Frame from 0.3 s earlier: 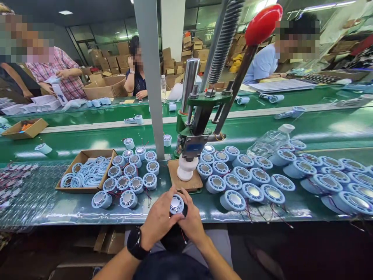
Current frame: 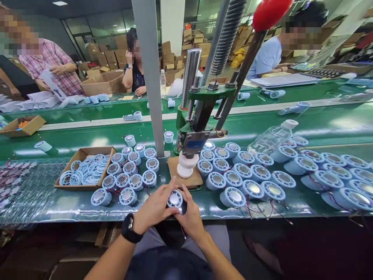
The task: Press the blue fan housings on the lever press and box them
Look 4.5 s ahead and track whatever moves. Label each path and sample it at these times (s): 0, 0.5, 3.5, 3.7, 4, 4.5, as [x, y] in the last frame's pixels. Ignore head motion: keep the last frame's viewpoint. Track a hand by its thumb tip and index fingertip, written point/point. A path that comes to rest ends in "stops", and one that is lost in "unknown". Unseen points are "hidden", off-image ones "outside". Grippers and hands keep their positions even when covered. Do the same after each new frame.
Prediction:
blue fan housing: hidden hidden [230, 121] [244, 160] [199, 206] [199, 201]
left hand: [176, 211]/[178, 178] [176, 209]/[175, 178] [90, 156]/[88, 161] [82, 153]/[86, 156] [165, 201]/[171, 196] [171, 208]/[173, 188]
right hand: [176, 207]/[181, 185] [177, 207]/[180, 185] [227, 115]/[227, 116] [253, 166]/[245, 156] [208, 216]/[193, 217] [194, 201]/[198, 186]

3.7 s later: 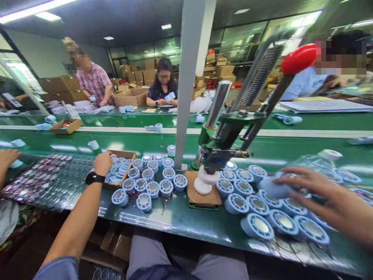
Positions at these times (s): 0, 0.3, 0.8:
blue fan housing: [275, 186] [218, 226] [218, 222]
left hand: [114, 153]/[116, 157] [182, 214]/[188, 210] [186, 223]/[190, 202]
right hand: [286, 193]/[276, 181] [229, 241]/[212, 237] [213, 221]/[219, 205]

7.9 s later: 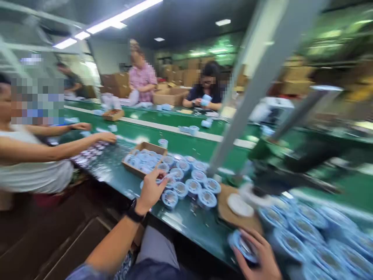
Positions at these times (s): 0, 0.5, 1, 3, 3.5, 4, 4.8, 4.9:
blue fan housing: [244, 246] [262, 263] [260, 263] [244, 203] [243, 204] [247, 206] [251, 215] [249, 219]
light blue plastic ring: [161, 177] [221, 239] [215, 233] hidden hidden hidden hidden hidden
blue fan housing: hidden [181, 144] [181, 144] [181, 144] [181, 144] [187, 149] [198, 217] [198, 216]
left hand: [168, 179]/[170, 179] [212, 234]/[223, 234] [213, 239]/[215, 216] [254, 213]/[252, 188] [244, 209]/[240, 178] [193, 144]/[191, 140] [188, 226]/[197, 235] [189, 226]/[197, 234]
right hand: [233, 244]/[237, 233] [257, 266]/[254, 253] [257, 268]/[259, 251] unknown

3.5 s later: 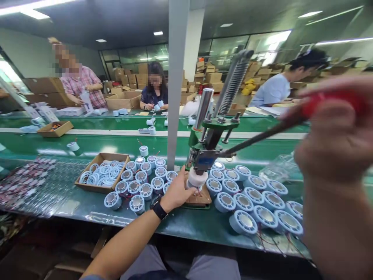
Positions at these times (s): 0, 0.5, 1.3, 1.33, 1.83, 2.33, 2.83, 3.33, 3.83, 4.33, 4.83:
press lever with red knob: [303, 110] [265, 76] stops
blue fan housing: [193, 185] [195, 186] [199, 192] [198, 195] [180, 214] [200, 217] [208, 216] stops
blue fan housing: [143, 151] [145, 152] [163, 212] [163, 212] [161, 208] [161, 208] [170, 218] [186, 221] [179, 223] [169, 221] [169, 220]
light blue plastic ring: hidden hidden hidden hidden hidden hidden [148, 213] [162, 216] [163, 221] [169, 219] [169, 219]
left hand: [193, 189]/[187, 166] [150, 146]/[148, 143] [156, 225]/[165, 229] [158, 224]/[166, 228] [114, 173]/[119, 168] [107, 164]/[110, 162] [146, 204]/[153, 199] [163, 223]/[163, 204] [166, 228]/[163, 202] [170, 227]/[168, 202] [171, 225]/[167, 207]

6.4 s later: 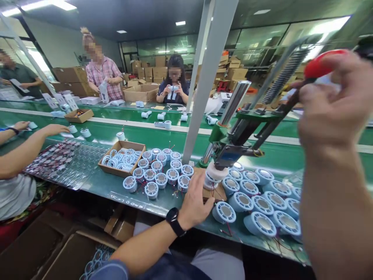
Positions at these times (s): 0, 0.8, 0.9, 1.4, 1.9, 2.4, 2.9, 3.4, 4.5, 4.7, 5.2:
blue fan housing: [210, 182] [207, 181] [208, 182] [199, 205] [213, 213] [313, 198] [335, 208] hidden hidden hidden hidden
light blue plastic ring: hidden [128, 150] [141, 168] [170, 206] [171, 202] [170, 202] [170, 204] [171, 222] [169, 200] [177, 196] hidden
blue fan housing: hidden [185, 183] [185, 183] [185, 183] [185, 183] [185, 183] [185, 183] [185, 183] [185, 202] [207, 210] outside
left hand: [210, 199]/[204, 175] [131, 152]/[134, 151] [143, 168]/[148, 167] [170, 211]/[175, 202] [172, 209]/[175, 201] [172, 208]/[175, 199] [173, 209]/[175, 200] [176, 232]/[176, 214] [173, 203]/[174, 193] [176, 201]/[179, 191] [191, 188]/[189, 170]
right hand: [300, 100]/[306, 71] [207, 172]/[243, 168] [205, 172]/[241, 166] [195, 203]/[203, 189] [206, 226]/[203, 202] [303, 203]/[314, 189] [336, 204]/[340, 202] [172, 199]/[168, 189] [184, 208]/[181, 197] [210, 216]/[207, 204] outside

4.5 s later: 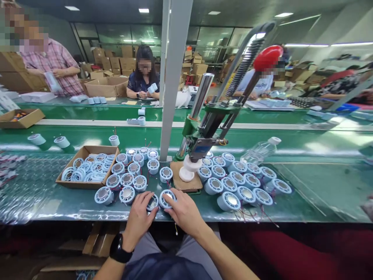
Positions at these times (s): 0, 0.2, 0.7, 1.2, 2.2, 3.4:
light blue plastic ring: [152, 202] [159, 195] hidden hidden [154, 199] [158, 199]
blue fan housing: [167, 199] [188, 203] [324, 195] [304, 194] hidden hidden
blue fan housing: [166, 174] [166, 174] [168, 173] [169, 181] [201, 189] hidden
left hand: [156, 204]/[156, 193] [158, 200]/[161, 190] [171, 184]/[168, 167] [171, 184]/[169, 171] [158, 205]/[158, 196] [158, 205]/[161, 197]
right hand: [167, 206]/[163, 197] [191, 209]/[187, 198] [312, 184]/[319, 187] [307, 171]/[305, 159] [207, 195]/[198, 181] [173, 179]/[168, 170]

